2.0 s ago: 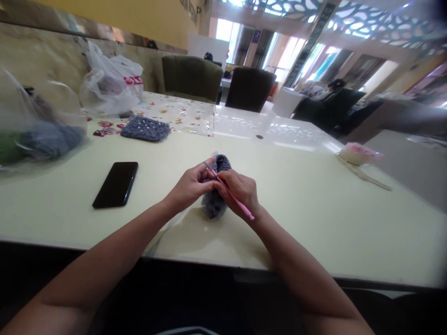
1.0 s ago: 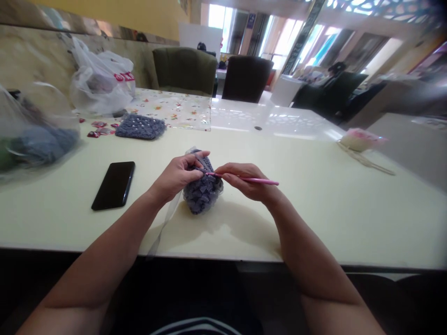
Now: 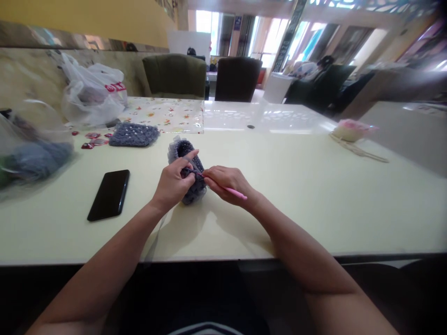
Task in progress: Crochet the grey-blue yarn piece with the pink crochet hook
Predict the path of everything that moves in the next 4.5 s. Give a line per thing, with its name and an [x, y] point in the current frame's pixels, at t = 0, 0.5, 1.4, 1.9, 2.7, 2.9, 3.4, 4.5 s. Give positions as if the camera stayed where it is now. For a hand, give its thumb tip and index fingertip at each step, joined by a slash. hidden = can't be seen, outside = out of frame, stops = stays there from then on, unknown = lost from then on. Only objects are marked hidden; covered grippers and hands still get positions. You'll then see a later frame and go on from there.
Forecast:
grey-blue crocheted piece: [190, 177] [190, 168] [195, 191] [205, 189] [206, 187] [203, 188] [199, 196] [195, 195]
pink crochet hook: [223, 186] [221, 193] [228, 188] [227, 174] [223, 188] [214, 193] [226, 188] [236, 180]
left hand: [194, 174]/[200, 161] [199, 176]/[203, 156] [195, 177]/[202, 162] [201, 178]/[207, 164] [206, 176]/[192, 145] [207, 176]/[199, 151] [198, 180]/[199, 147] [194, 180]/[205, 160]
right hand: [206, 180]/[204, 181] [202, 180]/[207, 183] [209, 182]/[207, 185] [210, 169]/[212, 178] [203, 177]/[209, 181] [204, 175]/[211, 182] [207, 182]/[211, 184] [215, 175]/[217, 185]

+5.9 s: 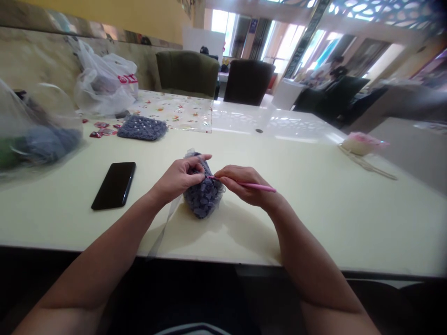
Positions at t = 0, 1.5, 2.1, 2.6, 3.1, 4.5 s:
grey-blue crocheted piece: [203, 192] [213, 193] [212, 195] [205, 204] [198, 196] [215, 194]
pink crochet hook: [244, 184] [236, 174] [234, 184] [224, 195] [237, 191] [242, 179]
left hand: [205, 177]/[205, 178] [210, 177]/[216, 164] [214, 172]/[210, 149] [215, 180]/[220, 162] [201, 175]/[213, 159] [209, 171]/[216, 170]
right hand: [222, 180]/[214, 182] [223, 170]/[219, 177] [215, 175]/[217, 178] [210, 183]/[216, 185] [220, 181]/[221, 188] [226, 169]/[225, 172]

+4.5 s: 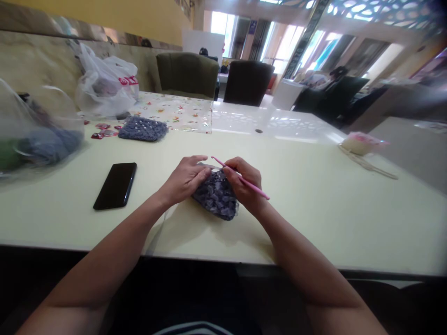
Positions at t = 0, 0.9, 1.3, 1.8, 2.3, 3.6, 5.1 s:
grey-blue crocheted piece: [215, 194] [207, 200] [200, 202] [201, 198] [202, 201] [199, 200] [207, 202]
pink crochet hook: [241, 179] [239, 178] [240, 181] [235, 190] [221, 200] [238, 190] [222, 194]
left hand: [209, 171]/[215, 170] [209, 181]/[211, 146] [204, 183]/[210, 152] [204, 178]/[210, 151] [210, 180]/[215, 164] [201, 177]/[206, 153] [217, 178]/[215, 157]
right hand: [225, 169]/[224, 172] [221, 173]/[217, 178] [220, 180]/[215, 184] [214, 183]/[214, 189] [208, 183]/[212, 186] [218, 182]/[216, 186] [212, 176]/[219, 183]

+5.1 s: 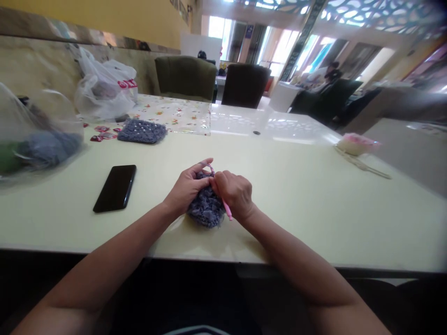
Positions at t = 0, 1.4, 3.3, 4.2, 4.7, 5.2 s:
grey-blue crocheted piece: [206, 203] [201, 204] [198, 198] [201, 200] [254, 173] [274, 169]
pink crochet hook: [221, 195] [232, 176] [225, 180] [208, 175] [269, 153] [298, 149]
left hand: [216, 179]/[214, 159] [207, 166]/[200, 180] [212, 178]/[208, 184] [207, 179]/[210, 174] [153, 179]/[164, 183] [155, 282]/[156, 271]
right hand: [212, 178]/[218, 184] [218, 171]/[213, 182] [308, 167]/[282, 131] [207, 176]/[204, 181] [266, 158]/[264, 156] [293, 154]/[287, 155]

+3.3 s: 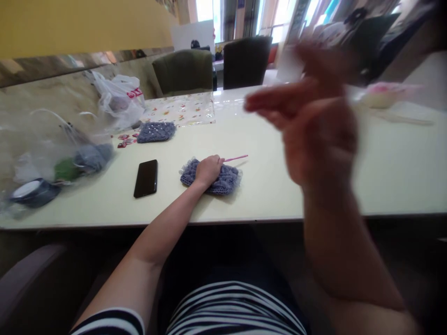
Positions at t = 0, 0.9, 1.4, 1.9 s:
grey-blue crocheted piece: [213, 179] [215, 178] [262, 148] [282, 140]
pink crochet hook: [234, 158] [217, 155] [273, 125] [302, 113]
left hand: [222, 159]/[219, 165] [218, 159]/[219, 155] [173, 160]/[182, 164] [190, 248]/[189, 241]
right hand: [279, 112]/[260, 92] [216, 156]/[215, 161] [271, 130]/[269, 129] [299, 120]/[292, 123]

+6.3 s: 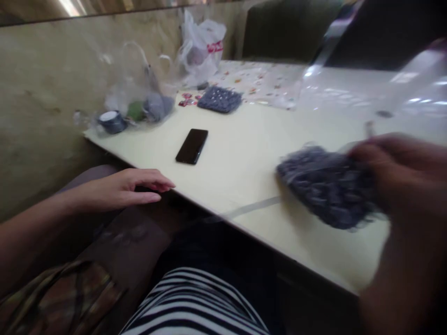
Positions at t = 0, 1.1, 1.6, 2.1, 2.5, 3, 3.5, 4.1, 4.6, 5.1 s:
grey-blue crocheted piece: [332, 186] [307, 194] [324, 209] [312, 205] [309, 193] [298, 185] [281, 182] [277, 186] [275, 171] [273, 188]
pink crochet hook: [371, 133] [315, 157] [334, 162] [326, 158] [329, 148] [326, 147] [302, 148] [301, 158] [308, 146] [328, 173]
left hand: [158, 203]/[168, 186] [289, 159]/[287, 137] unknown
right hand: [349, 146]/[344, 151] [314, 162]/[300, 152] [335, 171]/[319, 172] [326, 168]/[318, 176] [328, 155]/[321, 162] [319, 157]/[317, 158] [309, 153]/[299, 158] [299, 159]/[290, 161] [296, 153]/[297, 166] [300, 157]/[292, 162]

